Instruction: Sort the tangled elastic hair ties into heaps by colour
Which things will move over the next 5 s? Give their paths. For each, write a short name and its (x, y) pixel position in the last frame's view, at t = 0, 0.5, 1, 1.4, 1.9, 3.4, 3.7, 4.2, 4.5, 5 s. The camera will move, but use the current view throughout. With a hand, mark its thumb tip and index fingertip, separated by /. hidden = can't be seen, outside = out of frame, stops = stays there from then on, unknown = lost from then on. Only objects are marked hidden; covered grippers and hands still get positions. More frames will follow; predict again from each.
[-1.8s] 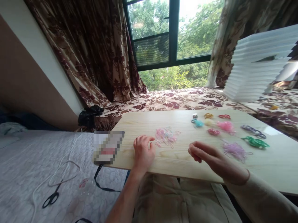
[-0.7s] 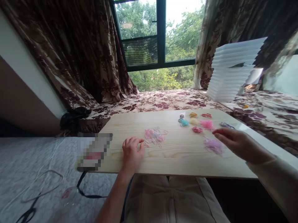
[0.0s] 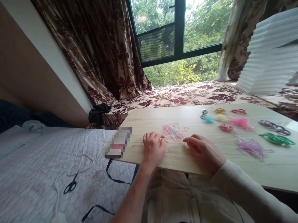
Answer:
left hand: (161, 139)/(165, 138) (160, 141)/(166, 141) (161, 141)/(166, 139) (160, 140)/(165, 139) (163, 140)/(166, 139) (174, 139)/(179, 140) (177, 141)/(182, 138) (180, 142)/(185, 139) (180, 143)/(185, 138) (178, 141)/(183, 137)
right hand: (188, 142)/(182, 142) (189, 143)/(181, 145) (193, 143)/(182, 144) (195, 143)/(185, 144) (194, 142)/(185, 144) (189, 141)/(184, 139) (188, 141)/(184, 138) (188, 141)/(183, 138) (188, 141)/(185, 143) (189, 139)/(187, 141)

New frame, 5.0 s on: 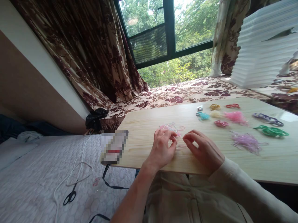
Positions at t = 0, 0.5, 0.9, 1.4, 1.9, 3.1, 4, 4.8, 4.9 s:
small pink hair tie: (183, 138) (181, 139) (182, 141) (256, 126) hidden hidden hidden hidden hidden
left hand: (174, 141)/(179, 137) (177, 141)/(181, 136) (166, 139)/(170, 134) (161, 140)/(165, 138) (161, 140)/(163, 139) (167, 145)/(171, 144) (168, 139)/(175, 135) (158, 145)/(168, 140) (159, 146)/(170, 141)
right hand: (185, 138)/(183, 140) (184, 139)/(182, 142) (184, 139)/(183, 143) (257, 125)/(253, 127) (257, 115)/(256, 118) (193, 145)/(190, 147) stops

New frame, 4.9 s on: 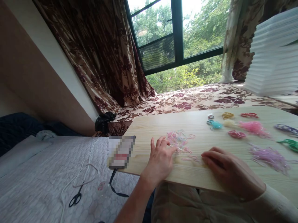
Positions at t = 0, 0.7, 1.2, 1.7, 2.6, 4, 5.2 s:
small purple hair tie: (194, 159) (194, 159) (198, 161) (203, 161) (277, 153) hidden hidden
left hand: (167, 154)/(178, 149) (179, 159)/(189, 152) (170, 152)/(179, 147) (166, 150)/(173, 146) (167, 152)/(173, 149) (175, 147)/(179, 145) (166, 146)/(169, 147)
right hand: (204, 155)/(202, 160) (206, 156)/(202, 159) (203, 159)/(203, 164) (205, 158)/(205, 165) (278, 150)/(279, 156) (194, 150)/(191, 153) (195, 151)/(191, 153)

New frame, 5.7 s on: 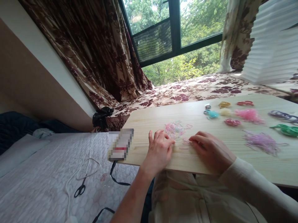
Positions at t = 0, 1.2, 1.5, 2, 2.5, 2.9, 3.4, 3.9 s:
left hand: (170, 144)/(177, 143) (162, 143)/(165, 145) (166, 143)/(165, 146) (166, 139)/(168, 141) (169, 139)/(170, 142) (170, 139)/(172, 141) (175, 139)/(176, 142) (183, 140)/(184, 142)

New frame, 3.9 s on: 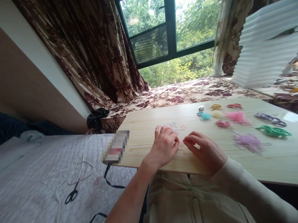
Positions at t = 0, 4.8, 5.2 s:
smartphone: (116, 147) (120, 140) (123, 143)
left hand: (177, 141)/(179, 143) (128, 142)/(117, 130) (129, 143)/(120, 133)

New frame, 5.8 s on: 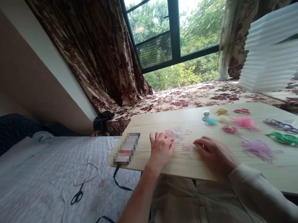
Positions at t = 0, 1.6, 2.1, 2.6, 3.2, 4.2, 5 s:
small yellow hair tie: hidden (204, 143) (215, 115) hidden hidden hidden hidden
left hand: (171, 143)/(175, 142) (181, 137)/(182, 139) (166, 134)/(168, 132) (163, 135)/(166, 132) (161, 144)/(164, 145) (164, 144)/(166, 148) (178, 146)/(180, 150)
right hand: (196, 143)/(193, 146) (209, 140)/(207, 145) (209, 114)/(210, 111) (204, 133)/(205, 134) (194, 143)/(192, 145) (193, 144)/(192, 146) (192, 145)/(189, 144)

